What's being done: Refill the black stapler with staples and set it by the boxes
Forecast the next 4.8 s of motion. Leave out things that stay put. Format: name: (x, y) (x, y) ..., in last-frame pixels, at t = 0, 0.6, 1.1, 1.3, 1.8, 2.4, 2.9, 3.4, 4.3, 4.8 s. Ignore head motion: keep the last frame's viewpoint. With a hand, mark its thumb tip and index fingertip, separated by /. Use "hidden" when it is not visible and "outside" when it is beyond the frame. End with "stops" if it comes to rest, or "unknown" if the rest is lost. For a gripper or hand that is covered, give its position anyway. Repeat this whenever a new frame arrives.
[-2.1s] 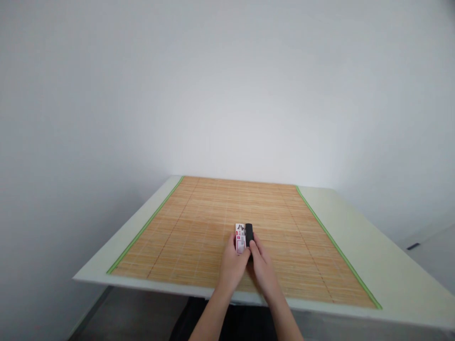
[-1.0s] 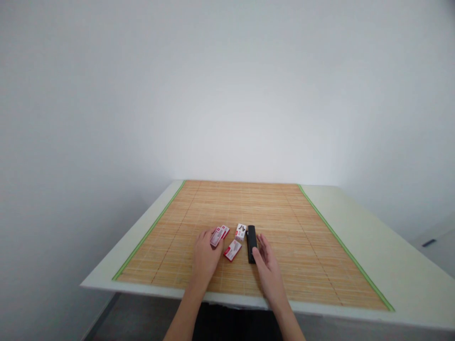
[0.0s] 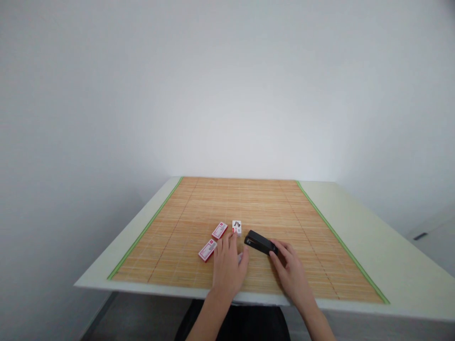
black stapler: (261, 242) (245, 241) (241, 235) (251, 242) (254, 242) stops
red and white sliding staple box: (240, 257) (241, 260) (241, 261) (241, 262) (238, 263) (239, 259) (238, 260) (239, 261) (249, 265) (248, 266)
silver strip of staples: hidden hidden hidden (242, 240) (242, 240) (242, 240) (239, 239) (238, 239) (262, 252) (265, 254)
left hand: (244, 248)/(241, 233) (242, 260)/(244, 248) (243, 266)/(244, 248) (244, 265)/(244, 246) (240, 267)/(239, 251) (236, 268)/(240, 254) (237, 268)/(241, 254) (237, 270)/(240, 254) (247, 274)/(250, 262) (242, 278)/(242, 257)
right hand: (274, 253)/(270, 241) (258, 245)/(253, 236) (241, 231)/(240, 227) (275, 229)/(275, 225) (287, 233)/(287, 226) (245, 245)/(243, 242) (241, 240)/(241, 240) (238, 238)/(240, 241) (269, 251)/(269, 255) (269, 252)/(269, 255)

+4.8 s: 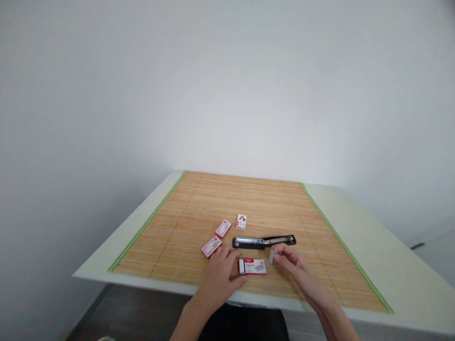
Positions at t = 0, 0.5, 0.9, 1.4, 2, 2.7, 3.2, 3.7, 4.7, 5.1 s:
black stapler: (264, 242) (264, 242) (264, 242) (264, 242) (264, 242) (264, 242) (264, 242) (264, 241) (252, 240) (265, 242)
silver strip of staples: (272, 256) (258, 278) (258, 275) hidden hidden hidden hidden hidden hidden hidden
left hand: (246, 278)/(246, 257) (243, 273)/(243, 264) (239, 274)/(240, 263) (238, 274)/(241, 264) (237, 275)/(239, 265) (239, 275)/(242, 263) (248, 275)/(248, 256) (247, 264)/(245, 245) (245, 263)/(247, 248) (226, 251)/(232, 232)
right hand: (276, 254)/(274, 257) (257, 275)/(258, 278) (258, 272)/(259, 276) (245, 265)/(242, 267) (249, 269)/(246, 272) (267, 276)/(262, 264) (257, 274)/(254, 265) (298, 249)/(296, 235) (252, 242)/(250, 239) (265, 244)/(264, 247)

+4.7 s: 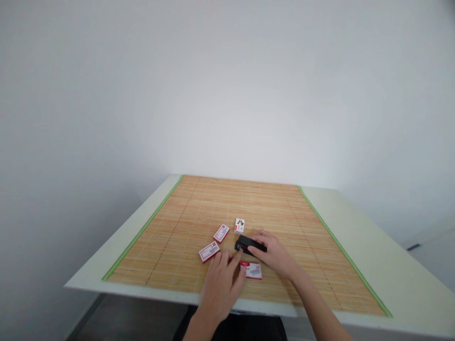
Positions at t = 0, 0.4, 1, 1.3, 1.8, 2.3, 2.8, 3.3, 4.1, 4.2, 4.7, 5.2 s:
black stapler: (250, 245) (263, 247) (263, 249) (264, 248) (263, 249) (264, 248) (264, 248) (265, 249) (264, 249) (264, 249) (236, 253) (203, 243)
red and white sliding staple box: (251, 270) (251, 270) (251, 270) (251, 270) (251, 270) (251, 270) (251, 270) (232, 252) (199, 243) (198, 243) (195, 251) (192, 250)
red-edged staple box: (221, 233) (221, 233) (219, 231) (191, 229) (194, 233) (193, 232) (193, 232) (193, 232) (191, 233) (191, 233) (190, 233) (187, 231)
small white box with black pictures: (240, 225) (240, 225) (240, 225) (240, 225) (240, 225) (240, 225) (225, 226) (223, 225) (203, 230) (201, 230) (200, 232) (196, 231)
left hand: (243, 269)/(246, 253) (225, 256)/(230, 237) (219, 240)/(223, 231) (192, 236)/(194, 229) (194, 238)/(194, 233) (224, 234)/(226, 227) (228, 232)/(231, 221) (237, 251)/(236, 248) (202, 240)/(207, 229) (201, 239)/(203, 229) (185, 236)/(189, 228) (180, 238)/(181, 230)
right hand: (251, 247)/(249, 244) (264, 249)/(263, 252) (264, 250)/(262, 251) (264, 250)/(263, 251) (264, 251)/(264, 252) (264, 249)/(263, 251) (265, 249)/(263, 250) (265, 250)/(264, 251) (264, 250)/(265, 251) (265, 253)/(265, 251) (242, 275)/(243, 273) (201, 264)/(205, 247)

